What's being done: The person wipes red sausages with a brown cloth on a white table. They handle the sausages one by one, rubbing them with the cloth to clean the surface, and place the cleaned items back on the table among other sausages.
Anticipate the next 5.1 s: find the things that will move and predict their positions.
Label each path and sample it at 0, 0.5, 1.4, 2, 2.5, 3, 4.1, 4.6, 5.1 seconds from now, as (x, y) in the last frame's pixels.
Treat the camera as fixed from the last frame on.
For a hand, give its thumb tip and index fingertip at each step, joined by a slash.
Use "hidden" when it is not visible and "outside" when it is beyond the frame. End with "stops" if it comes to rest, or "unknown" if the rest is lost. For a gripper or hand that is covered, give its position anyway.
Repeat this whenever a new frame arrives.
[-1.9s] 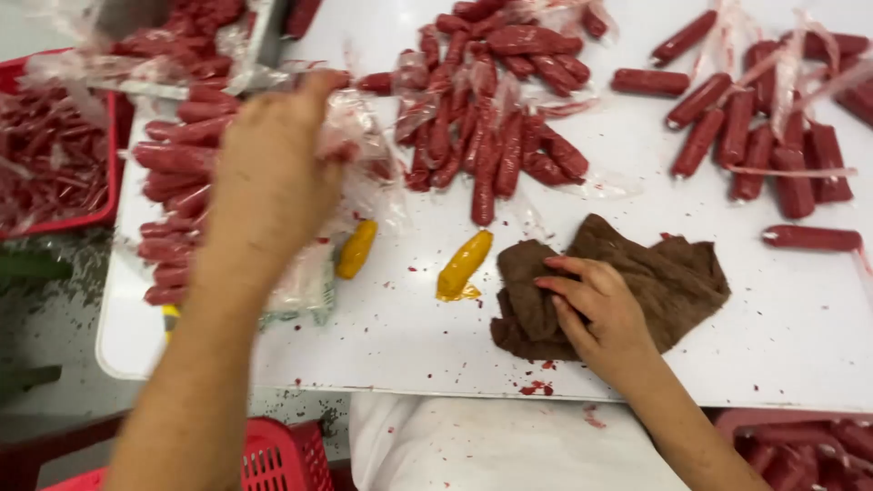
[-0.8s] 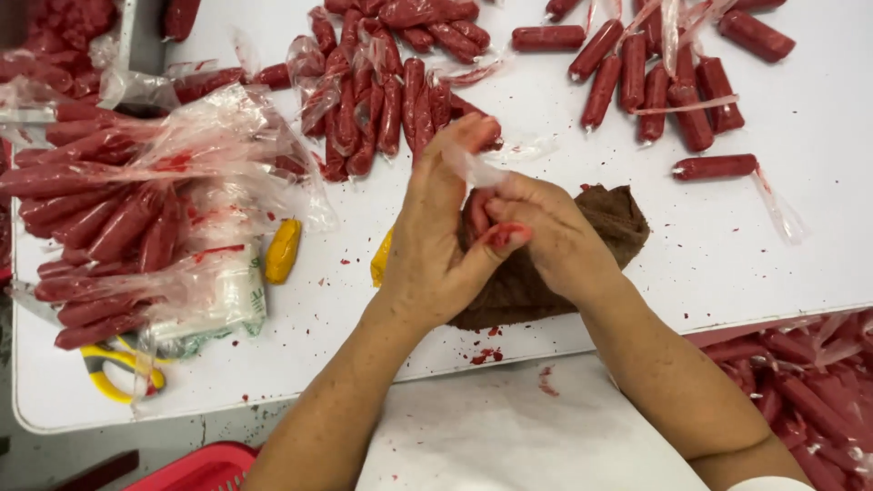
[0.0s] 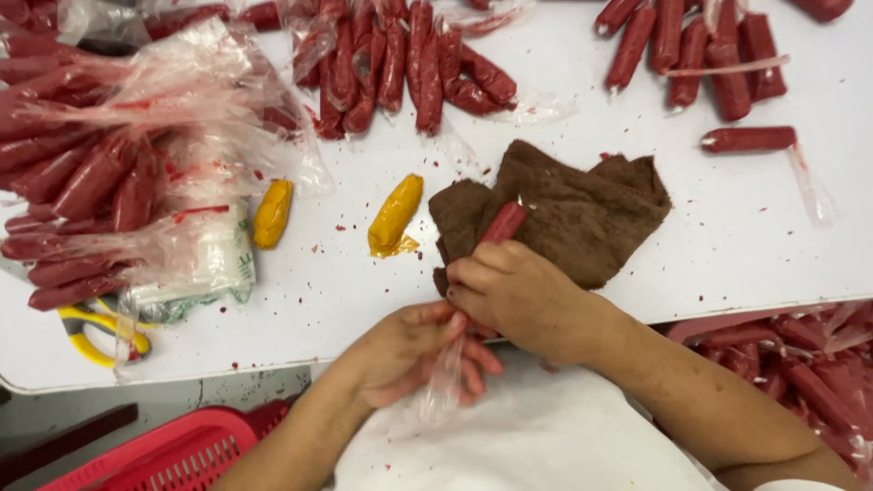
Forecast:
red sausage in clear casing: (499, 229) (499, 366) (479, 291) (455, 339) (398, 339) hidden (475, 256) (470, 281) (438, 245)
left hand: (465, 324)/(490, 338) (462, 307)/(478, 315) (490, 302)/(463, 310) (476, 379)/(473, 360) (402, 369)/(435, 326) unknown
right hand: (467, 305)/(462, 295) (536, 339)/(539, 337) (524, 259)/(510, 262) (504, 285)/(506, 286) (615, 167)/(594, 202) outside (493, 248)/(492, 271) (532, 358)/(478, 352) (497, 227)/(502, 231)

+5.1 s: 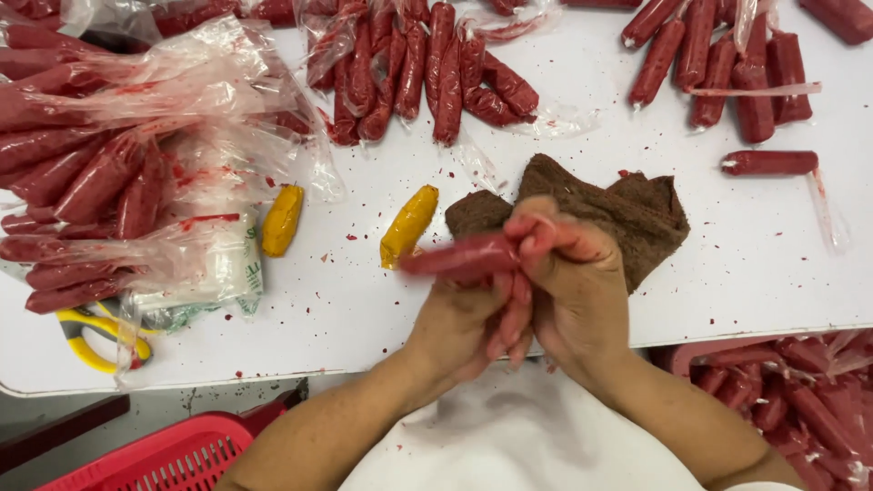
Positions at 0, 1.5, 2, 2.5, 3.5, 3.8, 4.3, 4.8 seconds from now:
red sausage in clear casing: (461, 259) (520, 262) (497, 226) (652, 44) stops
red sausage in clear casing: (488, 106) (488, 106) (488, 106) (490, 99) (586, 200) (587, 226) (553, 247) (550, 227)
left hand: (516, 270)/(517, 303) (509, 242)/(526, 217) (490, 138)/(520, 138) (493, 65)/(493, 47) (579, 273)/(598, 270) (601, 316)/(594, 183) (600, 154)/(602, 187) (519, 209)/(553, 246)
right hand: (526, 247)/(532, 253) (519, 244)/(556, 211) (536, 206)/(523, 204) (597, 173)/(591, 138) (831, 171)/(785, 72) (629, 209)/(604, 238) (564, 223)/(553, 240) (551, 226)/(567, 250)

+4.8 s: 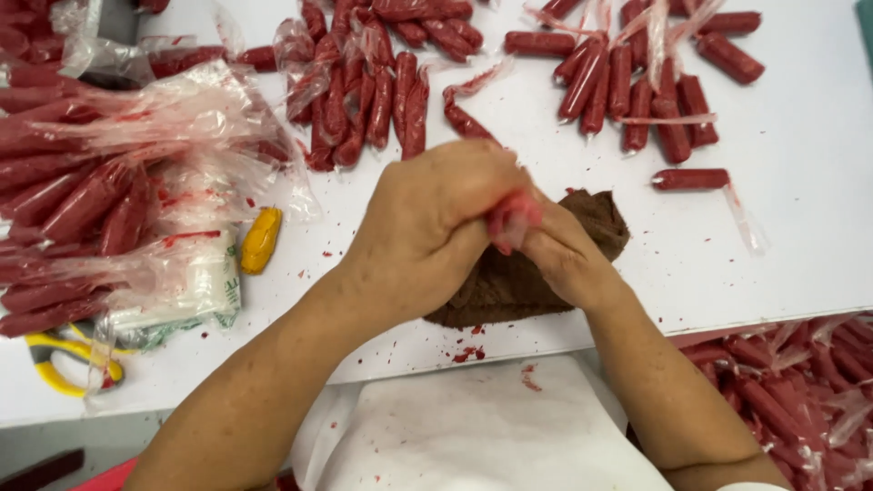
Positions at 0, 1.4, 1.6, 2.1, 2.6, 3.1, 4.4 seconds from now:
red sausage in clear casing: (505, 229) (482, 276) (495, 294) (454, 268) (448, 265) (413, 284) (586, 71)
red sausage in clear casing: (468, 125) (468, 125) (468, 125) (468, 125) (468, 125) (468, 125) (489, 161)
left hand: (469, 206)/(497, 233) (491, 279)/(488, 287) (519, 327)/(504, 275) (462, 329)/(444, 307) (467, 337)/(457, 286) (415, 276)/(431, 276) (542, 52)/(559, 58)
right hand: (504, 228)/(521, 249) (519, 279)/(502, 287) (510, 289)/(495, 299) (441, 280)/(446, 265) (442, 258)/(442, 248) (409, 294)/(412, 260) (516, 109)/(509, 124)

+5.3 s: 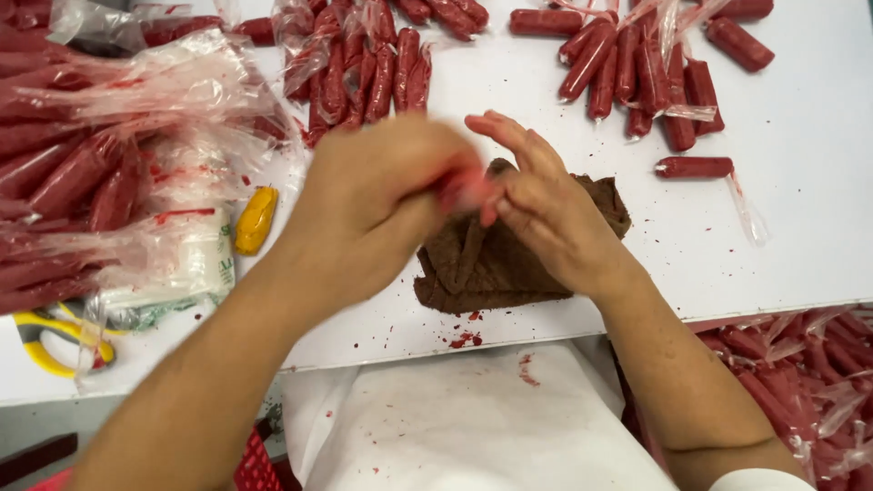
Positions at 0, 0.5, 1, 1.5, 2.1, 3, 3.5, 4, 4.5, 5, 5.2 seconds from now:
red sausage in clear casing: (480, 207) (483, 265) (465, 242) (524, 276) (513, 259) (618, 72) stops
red sausage in clear casing: (405, 65) (405, 65) (405, 65) (405, 65) (405, 65) (409, 42) (492, 211) (537, 249) (543, 236) (498, 282) (508, 347)
left hand: (446, 189)/(480, 172) (461, 337)/(463, 352) (504, 255)/(511, 271) (546, 291)/(530, 257) (526, 299)/(513, 267) (443, 117)/(412, 66) (509, 182)/(495, 121) (552, 125)/(532, 168) (343, 246)/(394, 231) (467, 342)/(472, 351) (470, 305)/(473, 314)
right hand: (498, 201)/(486, 222) (491, 323)/(477, 323) (522, 228)/(526, 223) (547, 275)/(531, 278) (518, 242)/(529, 225) (610, 104)/(662, 30) (496, 176)/(482, 193) (530, 239)/(519, 252) (534, 233)/(521, 254) (514, 322)/(501, 343) (546, 353)/(539, 352)

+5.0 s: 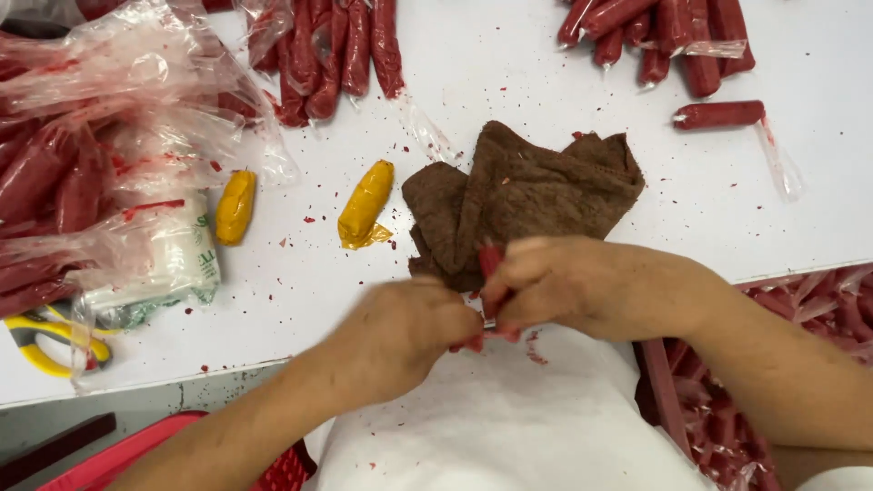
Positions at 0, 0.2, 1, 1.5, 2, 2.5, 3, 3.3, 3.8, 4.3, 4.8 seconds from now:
red sausage in clear casing: (491, 270) (497, 357) (492, 259) (523, 246) (527, 213) (613, 99) (637, 62) stops
red sausage in clear casing: (386, 48) (386, 48) (386, 48) (386, 48) (386, 48) (377, 12) (516, 193) (491, 214) (553, 231) (480, 308) (458, 179)
left hand: (468, 328)/(472, 337) (462, 297)/(468, 303) (507, 249)/(485, 279) (525, 243)/(506, 233) (535, 199)/(538, 192) (396, 56)/(437, 42) (513, 173)/(529, 173) (510, 224)/(501, 129) (362, 303)/(429, 244) (442, 325)/(456, 330) (480, 231)/(496, 231)
right hand: (514, 310)/(501, 330) (549, 345)/(540, 344) (545, 248)/(518, 253) (534, 250)/(514, 242) (511, 207)/(543, 180) (612, 86)/(635, 32) (553, 176)/(564, 65) (492, 207)/(477, 232) (507, 230)/(506, 231) (522, 338)/(501, 344) (505, 211)/(496, 213)

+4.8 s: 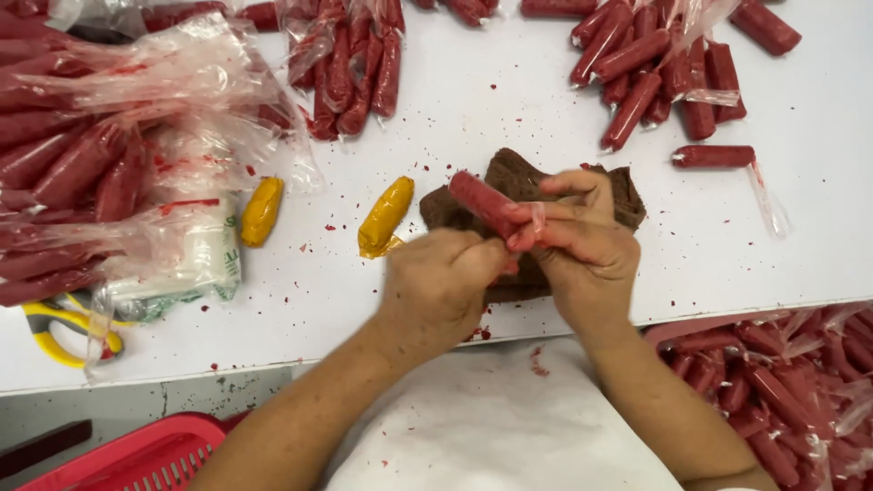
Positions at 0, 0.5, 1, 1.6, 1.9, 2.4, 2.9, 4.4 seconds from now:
red sausage in clear casing: (484, 205) (507, 271) (493, 252) (514, 238) (520, 243) (582, 126) (639, 18) (639, 18)
red sausage in clear casing: (387, 74) (387, 74) (387, 74) (387, 74) (387, 74) (378, 69) (471, 188) (502, 198)
left hand: (496, 253)/(511, 255) (530, 318)/(519, 249) (511, 274)/(484, 246) (533, 239)/(522, 180) (537, 245)/(564, 254) (396, 117)/(373, 84) (451, 234)/(458, 196) (393, 231)/(380, 199)
right hand: (520, 236)/(511, 238) (529, 282)/(502, 284) (497, 240)/(515, 210) (509, 234)/(558, 202) (527, 249)/(504, 207) (650, 83)/(699, 3) (514, 134)/(475, 137) (538, 148)/(554, 157)

